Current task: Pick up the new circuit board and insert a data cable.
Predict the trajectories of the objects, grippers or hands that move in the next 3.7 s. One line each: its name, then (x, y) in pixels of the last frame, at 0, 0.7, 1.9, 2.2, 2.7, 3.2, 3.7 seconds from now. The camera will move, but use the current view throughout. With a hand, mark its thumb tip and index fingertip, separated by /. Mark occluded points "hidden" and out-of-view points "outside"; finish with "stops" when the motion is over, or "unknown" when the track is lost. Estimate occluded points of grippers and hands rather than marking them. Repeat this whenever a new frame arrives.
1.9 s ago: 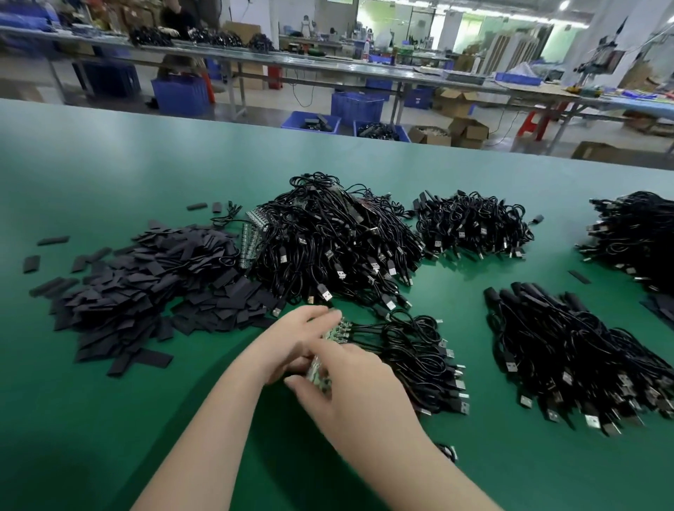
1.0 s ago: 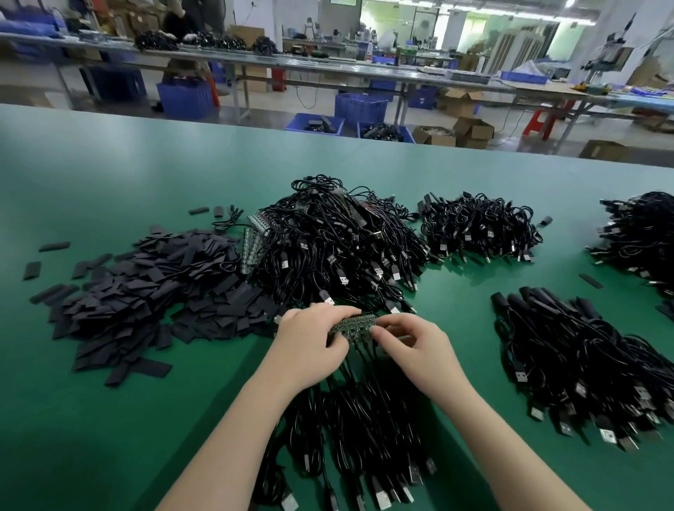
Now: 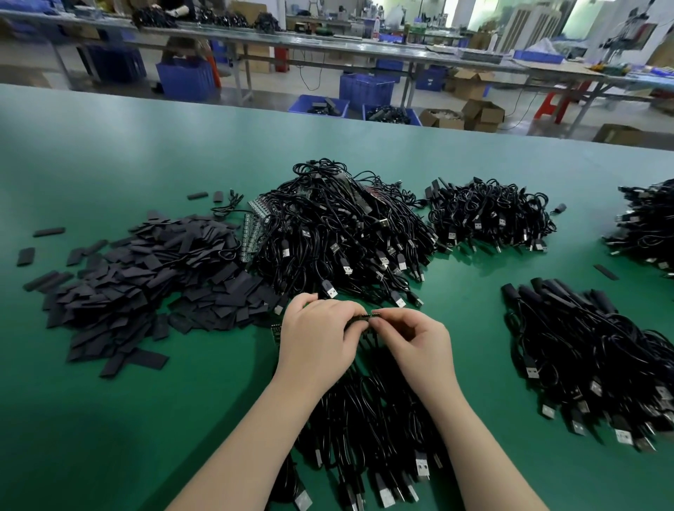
black USB cable with small circuit board: hidden (406, 368) (412, 382) (412, 379) (424, 348) (463, 314) hidden
left hand: (365, 317)/(365, 317) (365, 315)/(366, 316) (359, 332)/(375, 341) (362, 331)/(376, 338) (353, 316)/(366, 321) (378, 343)/(397, 357) (325, 283)/(336, 267)
right hand: (370, 321)/(371, 315) (414, 307)/(415, 309) (482, 308)/(485, 308) (396, 330)/(422, 276) (439, 313)/(438, 314) (478, 278)/(462, 281) (327, 288)/(315, 297)

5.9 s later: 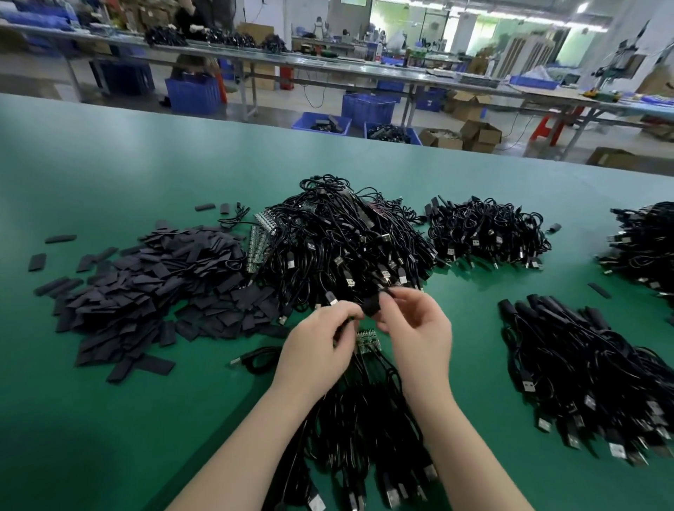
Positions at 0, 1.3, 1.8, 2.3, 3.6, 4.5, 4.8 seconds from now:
flat black sleeve: (371, 305) (381, 323) (388, 322) stops
left hand: (348, 325)/(360, 314) (361, 328)/(373, 321) (367, 330)/(378, 313) (362, 328)/(369, 311) (357, 331)/(367, 312) stops
right hand: (380, 299)/(384, 295) (374, 327)/(375, 312) (385, 322)/(385, 322) (390, 320)/(390, 318) (386, 322)/(388, 316) stops

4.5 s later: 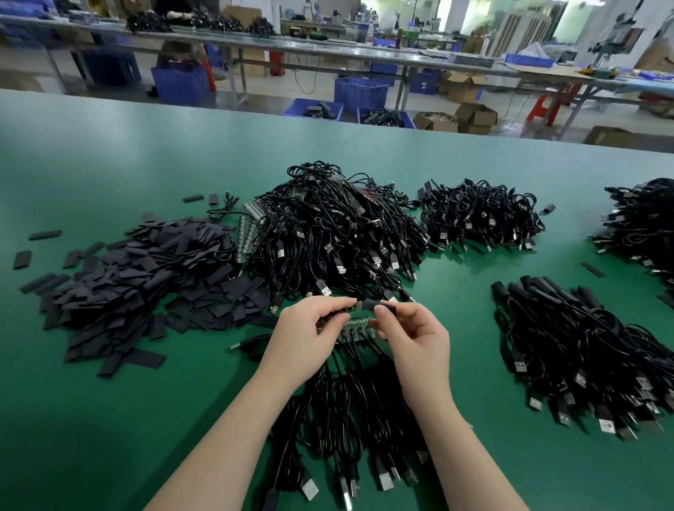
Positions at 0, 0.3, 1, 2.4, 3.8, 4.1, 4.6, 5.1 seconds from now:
black USB cable with small circuit board: (258, 346) (258, 345) (261, 345) (262, 345) (268, 343) (268, 344) (266, 343) (336, 323)
left hand: (344, 314)/(357, 297) (344, 315)/(357, 297) (350, 317)/(365, 302) (349, 318)/(365, 301) (359, 322)/(362, 303) (358, 321)/(361, 301) (347, 319)/(359, 299) (346, 321)/(357, 286)
right hand: (378, 309)/(378, 306) (374, 312)/(378, 306) (374, 313)/(383, 312) (369, 314)/(377, 313) (367, 314)/(375, 306) (369, 311)/(387, 279) (355, 315)/(353, 306) (353, 318)/(351, 317)

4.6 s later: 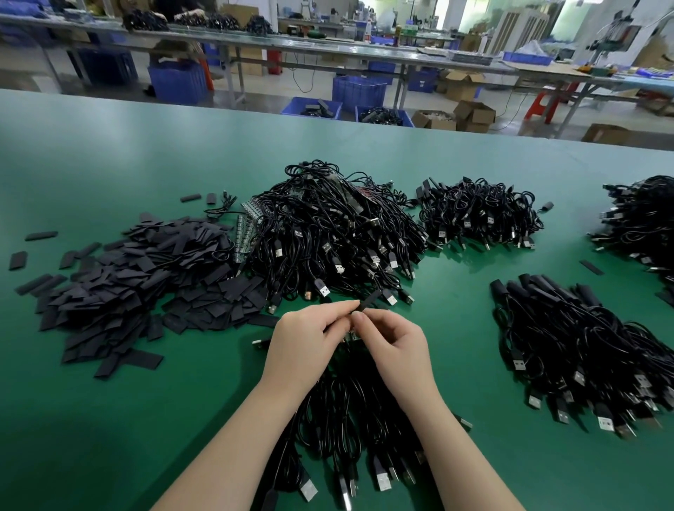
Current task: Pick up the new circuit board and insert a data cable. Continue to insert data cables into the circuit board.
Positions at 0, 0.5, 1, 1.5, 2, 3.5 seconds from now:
black USB cable with small circuit board: (264, 343) (334, 322) (424, 290) (562, 328) hidden hidden
flat black sleeve: (371, 299) (378, 296) (490, 252) (553, 288) hidden hidden
left hand: (346, 318)/(357, 298) (344, 321)/(355, 285) (358, 312)/(335, 259) (355, 332)/(356, 310) (358, 329)/(351, 296) (363, 321)/(365, 311)
right hand: (354, 314)/(352, 305) (351, 318)/(349, 316) (451, 266)/(440, 267) (577, 291)/(587, 315) (371, 316)/(375, 314) (367, 323)/(368, 318)

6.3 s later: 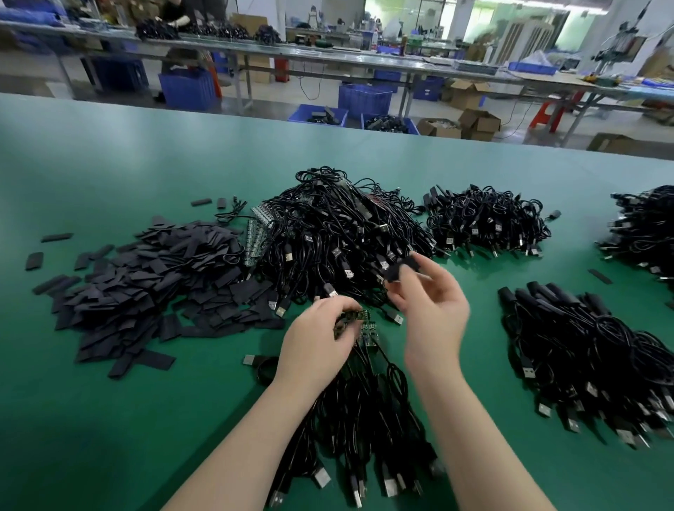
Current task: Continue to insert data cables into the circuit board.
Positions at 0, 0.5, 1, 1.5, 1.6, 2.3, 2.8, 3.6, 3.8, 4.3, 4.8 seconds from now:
flat black sleeve: (399, 269) (386, 312) (386, 313) (383, 313) (384, 314) (385, 316) (397, 309) (384, 314) stops
left hand: (357, 320)/(361, 306) (372, 326)/(373, 303) (371, 323)/(369, 303) (364, 320)/(367, 312) (365, 320)/(369, 316) (364, 321)/(367, 315) (367, 323)/(370, 306) (365, 327)/(376, 308) stops
right hand: (401, 270)/(409, 253) (384, 315)/(392, 312) (383, 316)/(394, 316) (373, 322)/(374, 307) (372, 321)/(375, 310) (377, 319)/(382, 313) (384, 315)/(385, 310) (373, 324)/(374, 310) (375, 324)/(377, 313) stops

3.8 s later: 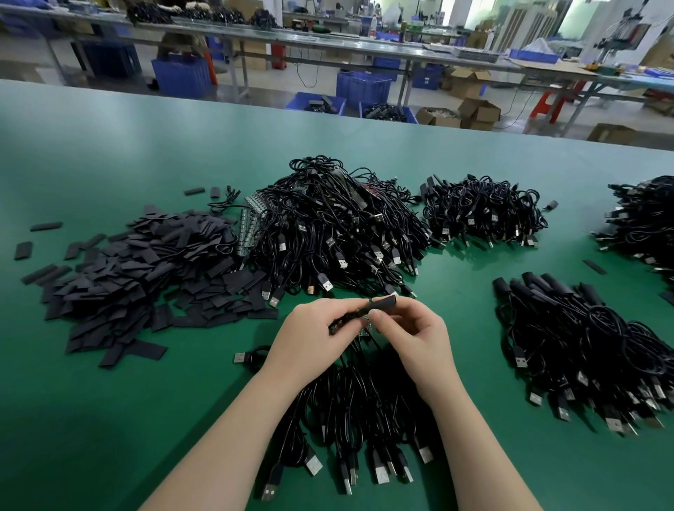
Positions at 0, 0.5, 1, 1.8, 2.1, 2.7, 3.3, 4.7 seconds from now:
black USB cable with small circuit board: (258, 358) (257, 359) (257, 358) (257, 358) (258, 358) (262, 343) (268, 330) (276, 326)

